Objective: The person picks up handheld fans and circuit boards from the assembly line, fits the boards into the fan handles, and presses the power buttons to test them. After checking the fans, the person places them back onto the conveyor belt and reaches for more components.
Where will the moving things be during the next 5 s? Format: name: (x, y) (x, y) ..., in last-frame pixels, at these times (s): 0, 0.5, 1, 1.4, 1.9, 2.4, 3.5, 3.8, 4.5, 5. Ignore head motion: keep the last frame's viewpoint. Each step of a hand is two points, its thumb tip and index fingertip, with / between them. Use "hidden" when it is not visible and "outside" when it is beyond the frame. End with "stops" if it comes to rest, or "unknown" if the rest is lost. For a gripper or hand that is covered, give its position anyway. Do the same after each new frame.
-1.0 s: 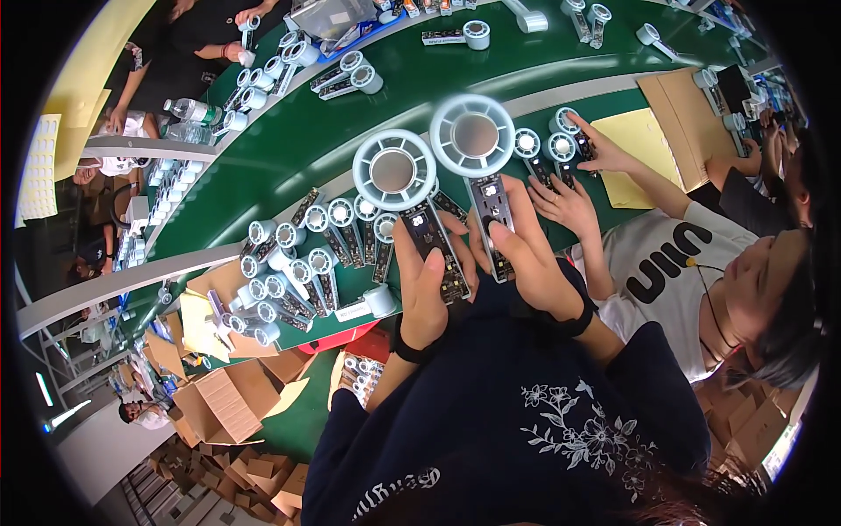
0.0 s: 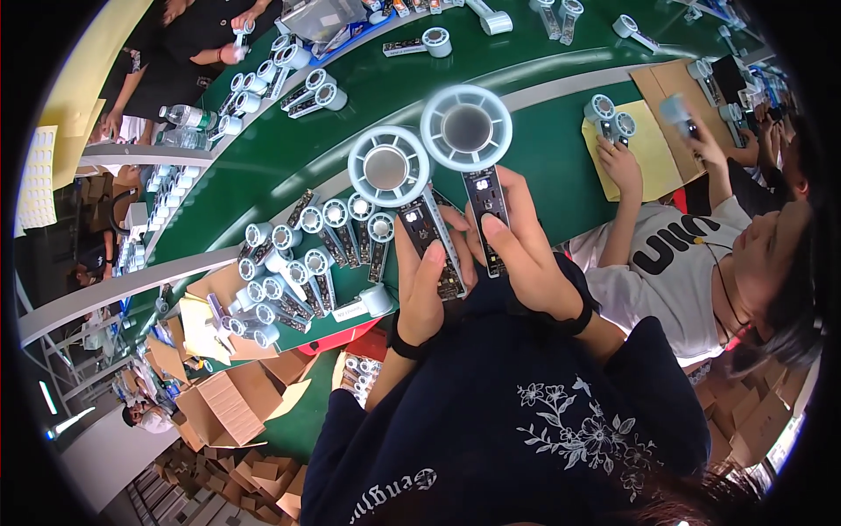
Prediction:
light blue handheld fan with exposed circuit board: (407, 205) (405, 214) (404, 219) (403, 223) (407, 214) (408, 214) (416, 209) (424, 191) (527, 151) (538, 158)
light blue handheld fan with exposed circuit board: (477, 171) (477, 178) (475, 182) (475, 188) (475, 182) (477, 182) (478, 181) (476, 170) (550, 140) (559, 145)
light blue handheld fan with exposed circuit board: (420, 45) (420, 45) (420, 45) (420, 45) (420, 45) (420, 45) (420, 45) (420, 45) (420, 45) (636, 86)
left hand: (435, 243)/(430, 192) (432, 249)/(429, 208) (433, 245)/(431, 212) (424, 240)/(421, 201) (426, 232)/(423, 195) (427, 228)/(428, 191) (431, 223)/(432, 190) (434, 206)/(441, 191) (534, 157)/(528, 165) (449, 101)/(441, 110)
right hand: (487, 219)/(476, 173) (489, 223)/(473, 177) (488, 223)/(469, 186) (480, 221)/(467, 195) (482, 211)/(467, 195) (479, 212)/(468, 190) (485, 206)/(469, 186) (475, 198)/(468, 182) (543, 166)/(554, 152) (578, 155)/(589, 148)

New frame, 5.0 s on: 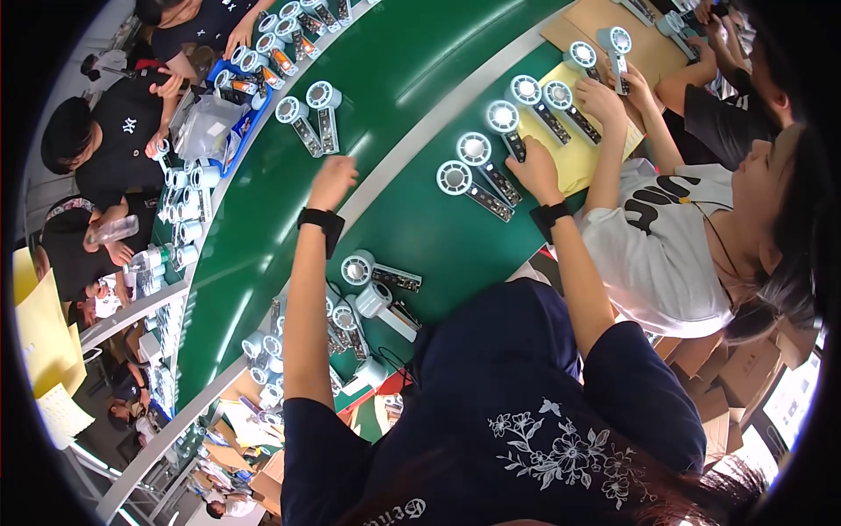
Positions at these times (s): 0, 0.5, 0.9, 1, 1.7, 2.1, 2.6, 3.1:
light blue handheld fan with exposed circuit board: (509, 129) (532, 187) (486, 210) (478, 210) (473, 232) (469, 244) (473, 246) (394, 299)
light blue handheld fan with exposed circuit board: (298, 122) (286, 134) (261, 158) (252, 172) (267, 195) (263, 216) stops
light blue handheld fan with exposed circuit board: (376, 272) (376, 272) (376, 272) (376, 272) (376, 272) (381, 270) (388, 245) (365, 317)
left hand: (356, 164)/(355, 171) (307, 147)/(290, 161) (293, 175)/(280, 176) (288, 183)/(274, 185) (288, 196)/(275, 204) (379, 260)/(349, 245) (409, 255)/(384, 244) (381, 328)/(389, 307)
right hand: (512, 155)/(522, 140) (525, 222)/(533, 199) (488, 248)/(494, 222) (485, 246)/(489, 222) (480, 260)/(491, 234) (473, 272)/(483, 254) (470, 267)/(482, 249) (444, 282)/(422, 274)

